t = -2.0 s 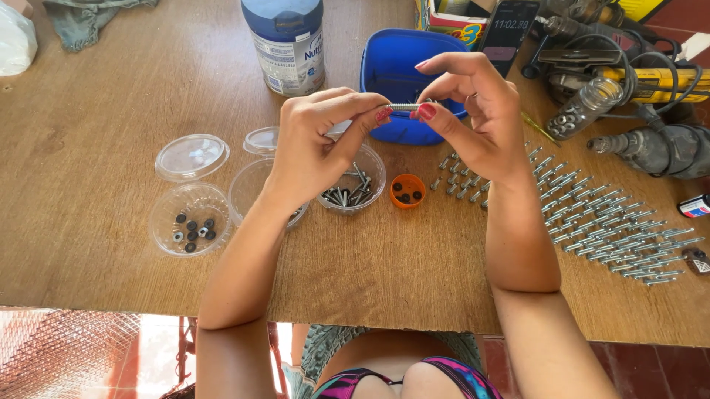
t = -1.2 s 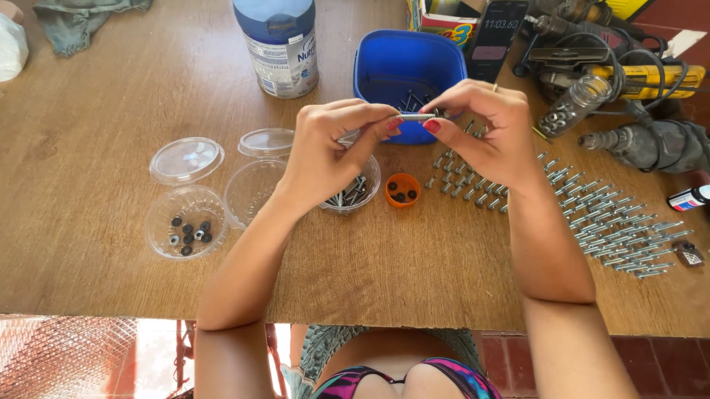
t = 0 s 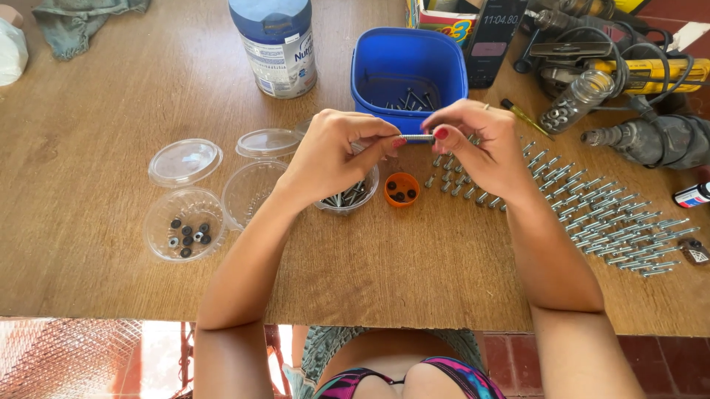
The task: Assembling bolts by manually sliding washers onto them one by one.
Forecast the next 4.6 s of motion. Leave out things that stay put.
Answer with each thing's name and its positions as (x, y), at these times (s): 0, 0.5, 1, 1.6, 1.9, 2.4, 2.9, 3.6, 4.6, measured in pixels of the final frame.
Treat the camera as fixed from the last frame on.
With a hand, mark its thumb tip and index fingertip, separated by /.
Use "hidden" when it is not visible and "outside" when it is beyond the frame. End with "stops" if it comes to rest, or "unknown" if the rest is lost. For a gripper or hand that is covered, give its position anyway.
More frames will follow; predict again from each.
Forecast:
black rubber-backed washer: (440, 131) (437, 134) (437, 131) (439, 129) (437, 129) hidden hidden hidden (414, 143)
left hand: (400, 140)/(407, 144) (399, 137)/(409, 139) (400, 136)/(412, 134) (402, 134)/(413, 133) (400, 132)/(411, 133) (407, 137)/(416, 139) (410, 141)/(418, 144) (407, 141)/(417, 143) (414, 151)/(420, 137)
right hand: (435, 127)/(424, 133) (430, 142)/(432, 129) (427, 144)/(436, 116) (432, 137)/(426, 117) (428, 139)/(438, 116) (439, 129)/(429, 136) (437, 132)/(430, 155) (437, 126)/(426, 160) (430, 124)/(422, 159)

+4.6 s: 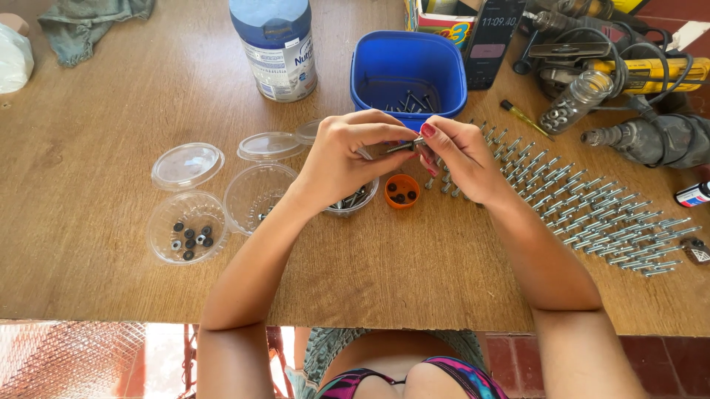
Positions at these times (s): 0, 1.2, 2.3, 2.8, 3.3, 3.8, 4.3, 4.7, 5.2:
right hand: (428, 126)/(420, 161) (426, 141)/(418, 125) (429, 130)/(419, 153) (419, 147)/(419, 124) (427, 137)/(416, 138) (437, 122)/(421, 154) (430, 127)/(420, 150) (421, 148)/(423, 120) (426, 130)/(421, 155)

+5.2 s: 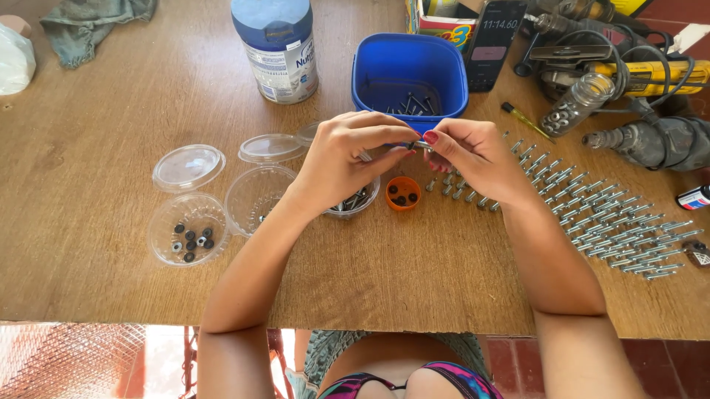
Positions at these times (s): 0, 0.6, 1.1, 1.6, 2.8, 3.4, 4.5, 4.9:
right hand: (427, 133)/(422, 158) (434, 133)/(427, 161) (425, 147)/(432, 130) (430, 136)/(428, 142) (429, 141)/(433, 120) (428, 137)/(422, 136) (423, 140)/(419, 129) (426, 133)/(421, 149)

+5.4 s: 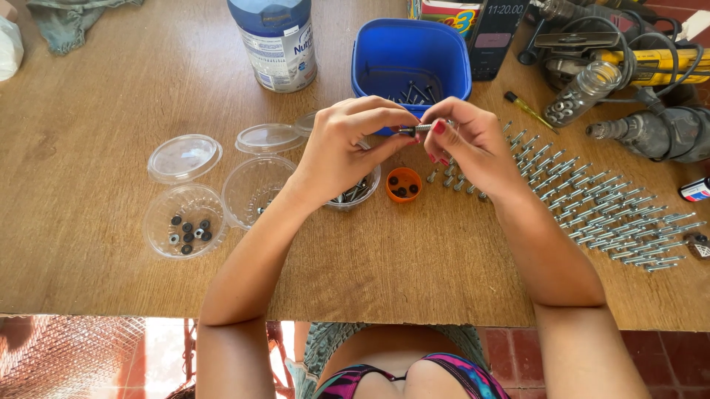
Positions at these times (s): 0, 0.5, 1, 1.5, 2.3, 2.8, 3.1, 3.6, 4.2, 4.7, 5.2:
silver hex-head bolt: (424, 127) (427, 124) (424, 128) (429, 125) (259, 185) (254, 168) (258, 194) hidden hidden hidden hidden
black rubber-backed washer: (412, 131) (412, 128) (412, 129) (406, 126) (245, 190) (180, 213) (187, 227) hidden hidden hidden hidden
left hand: (410, 134)/(419, 124) (410, 136)/(415, 122) (409, 134)/(417, 122) (405, 133)/(411, 119) (246, 194)/(241, 185) (183, 220)/(179, 208) (195, 233)/(189, 217) (181, 239)/(180, 226) (321, 182)/(322, 173) (335, 177)/(338, 170) (339, 157)/(336, 138)
right hand: (433, 123)/(417, 127) (425, 128)/(423, 118) (431, 116)/(421, 144) (421, 129)/(425, 114) (270, 187)/(262, 175) (260, 171)/(250, 163) (270, 191)/(261, 188) (276, 194)/(267, 189) (362, 169)/(357, 163) (353, 189)/(350, 177) (361, 153)/(351, 144)

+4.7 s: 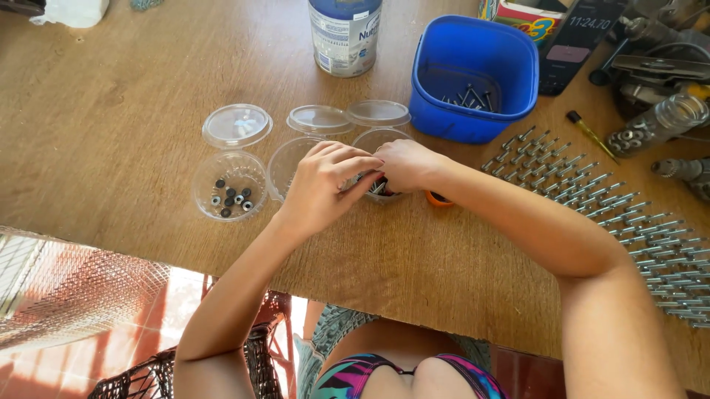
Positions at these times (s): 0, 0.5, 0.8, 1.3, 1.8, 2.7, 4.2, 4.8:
silver hex-head bolt: hidden (403, 149) (445, 131) (466, 130) (461, 123) (464, 123) (459, 118) (459, 112)
black rubber-backed washer: hidden (414, 146) (463, 130) (483, 131) (477, 124) (479, 125) hidden (470, 113)
left hand: (376, 173)/(381, 167) (385, 155)/(385, 136) (424, 129)/(417, 144) (436, 123)/(432, 131) (431, 117)/(431, 128) (439, 117)/(437, 130) (441, 112)/(440, 126) (434, 105)/(437, 121)
right hand: (387, 186)/(386, 174) (407, 154)/(398, 144) (443, 135)/(452, 117) (466, 135)/(484, 118) (462, 135)/(475, 104) (468, 128)/(483, 110) (468, 105)/(461, 129) (458, 117)/(476, 88)

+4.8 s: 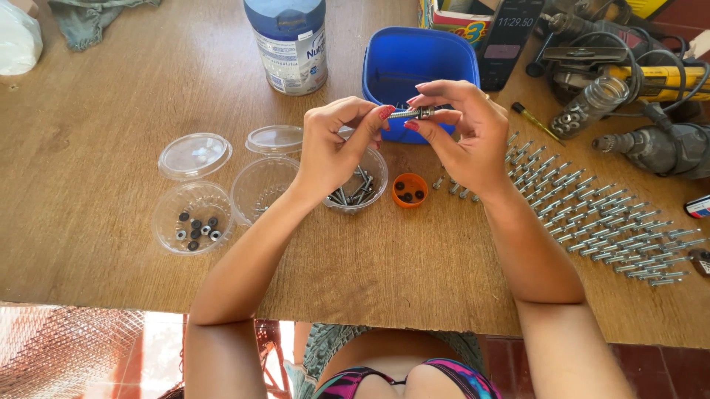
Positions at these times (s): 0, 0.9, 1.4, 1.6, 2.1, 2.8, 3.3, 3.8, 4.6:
silver hex-head bolt: (410, 113) (409, 114) (414, 121) (410, 114) (419, 131) (404, 116) (394, 130) (389, 125) (389, 127)
black rubber-backed washer: (420, 113) (417, 115) (418, 115) (418, 115) (418, 115) (417, 116) (401, 130) stops
left hand: (386, 109)/(391, 124) (384, 109)/(389, 124) (393, 116)/(396, 131) (386, 111)/(389, 126) (399, 124)/(401, 136) (406, 129)/(401, 109) (401, 137)/(407, 120) (397, 131)/(403, 114) (396, 133)/(401, 118)
right hand: (410, 118)/(422, 89) (408, 119)/(412, 102) (421, 104)/(417, 145) (408, 121)/(413, 100) (428, 104)/(436, 162) (431, 96)/(428, 142) (415, 109)/(410, 146) (408, 120)/(402, 122) (407, 128)/(403, 123)

